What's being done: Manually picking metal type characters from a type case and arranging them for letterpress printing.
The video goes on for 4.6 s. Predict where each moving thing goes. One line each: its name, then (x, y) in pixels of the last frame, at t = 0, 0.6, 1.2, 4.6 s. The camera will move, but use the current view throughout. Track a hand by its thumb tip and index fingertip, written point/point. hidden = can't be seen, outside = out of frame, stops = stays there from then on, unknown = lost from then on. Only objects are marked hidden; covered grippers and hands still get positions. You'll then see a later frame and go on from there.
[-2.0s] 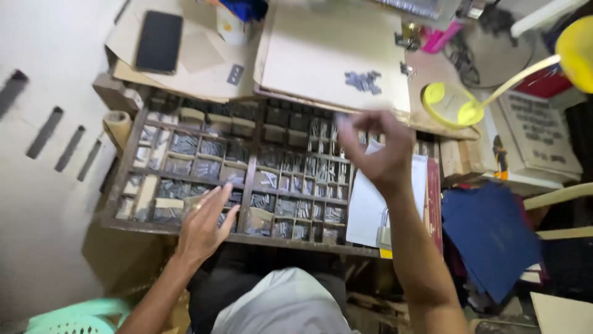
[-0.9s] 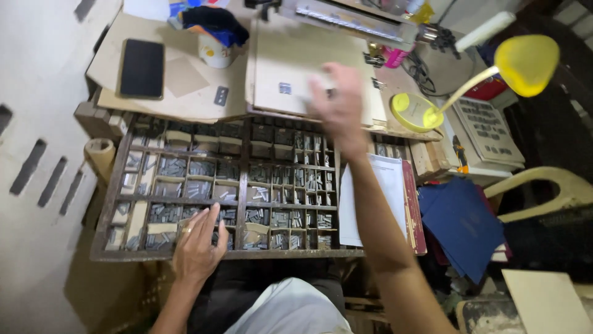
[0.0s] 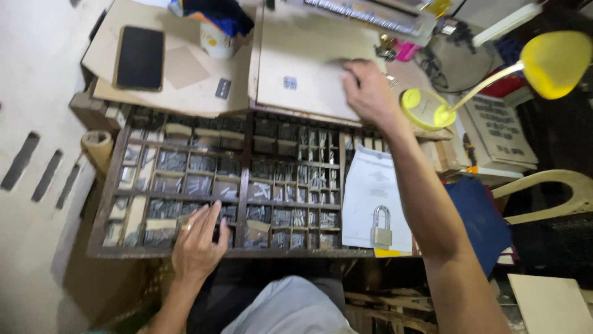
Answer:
right hand: (346, 73)/(340, 68) (352, 64)/(345, 63) (352, 233)/(350, 234) (320, 250)/(320, 246)

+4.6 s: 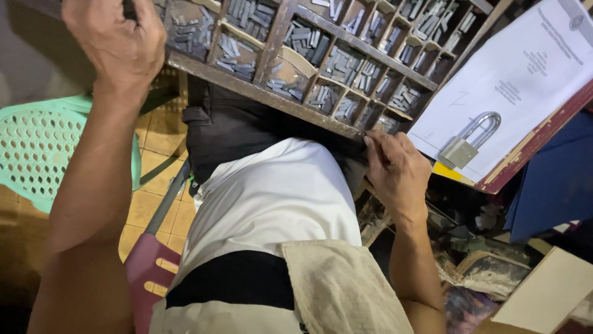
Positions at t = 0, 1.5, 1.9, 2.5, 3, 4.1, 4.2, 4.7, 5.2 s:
right hand: (367, 140)/(369, 134) (351, 109)/(357, 118) (347, 108)/(360, 123) (357, 107)/(356, 107) (385, 131)/(381, 132) (386, 125)/(387, 144) (386, 126)/(387, 145) (365, 132)/(363, 128) (354, 116)/(357, 125)

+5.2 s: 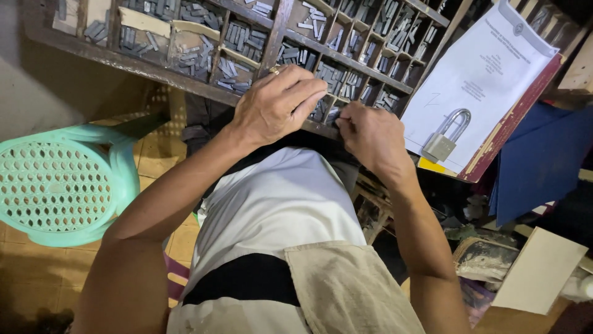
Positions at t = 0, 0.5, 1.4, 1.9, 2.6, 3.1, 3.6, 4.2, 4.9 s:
left hand: (319, 91)/(324, 87) (342, 106)/(337, 115) (374, 133)/(391, 129) (375, 133)/(391, 127) (315, 89)/(320, 81) (309, 88)/(320, 83) (310, 86)/(322, 81) (312, 89)/(324, 85) (356, 133)/(365, 130)
right hand: (344, 119)/(347, 127) (378, 139)/(385, 136) (383, 141)/(404, 127) (384, 141)/(402, 128) (348, 126)/(349, 125) (360, 128)/(361, 128) (344, 120)/(347, 125) (349, 121)/(351, 118) (369, 131)/(363, 128)

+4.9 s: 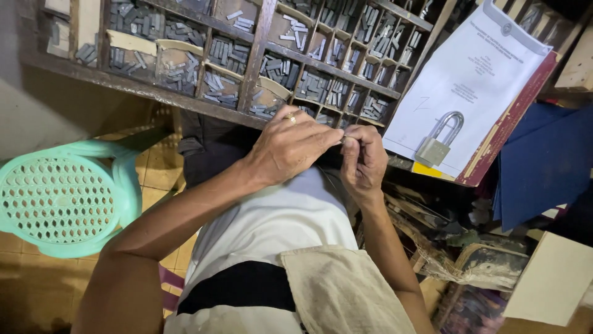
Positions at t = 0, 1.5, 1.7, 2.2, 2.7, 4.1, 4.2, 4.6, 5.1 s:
small metal type piece: (343, 137) (354, 135) (354, 133) (357, 131) (366, 134) (482, 74) stops
left hand: (336, 140)/(344, 136) (333, 133)/(345, 131) (335, 133)/(345, 130) (330, 127)/(332, 127) (364, 130)/(375, 130) (481, 69)/(505, 66) (481, 70)/(504, 67) (482, 73)/(502, 70) (480, 77)/(502, 74)
right hand: (351, 136)/(346, 134) (358, 134)/(349, 134) (358, 135)/(349, 133) (359, 135)/(352, 133) (368, 130)/(356, 142) (473, 83)/(479, 72) (474, 82)/(479, 73) (472, 85)/(484, 75) (472, 85)/(480, 77)

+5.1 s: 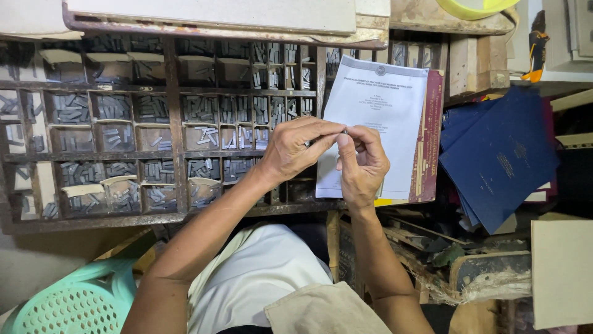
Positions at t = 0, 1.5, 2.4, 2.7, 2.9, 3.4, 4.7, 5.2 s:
left hand: (337, 133)/(348, 127) (332, 135)/(346, 131) (202, 172)/(202, 164) (199, 178)/(194, 168) stops

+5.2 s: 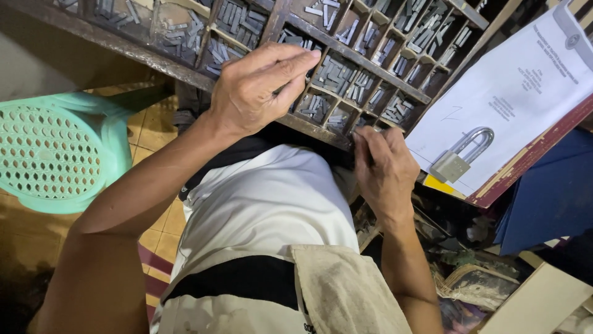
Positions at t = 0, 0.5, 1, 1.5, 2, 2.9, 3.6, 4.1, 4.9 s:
small metal type piece: hidden hidden hidden (382, 118) (386, 120) (408, 129) (437, 122) (443, 121) (548, 94)
left hand: (303, 66)/(316, 55) (303, 69)/(316, 54) (304, 69)/(318, 60) (359, 111)/(379, 112) (370, 120)/(395, 113) (399, 121)/(433, 117) (435, 120)/(473, 102) (439, 120)/(478, 106) (544, 90)/outside
right hand: (357, 136)/(359, 132) (345, 119)/(341, 123) (358, 129)/(359, 127) (389, 126)/(391, 112) (396, 128)/(399, 119) (415, 123)/(404, 127) (436, 125)/(433, 119) (435, 126)/(438, 119) (531, 102)/(532, 92)

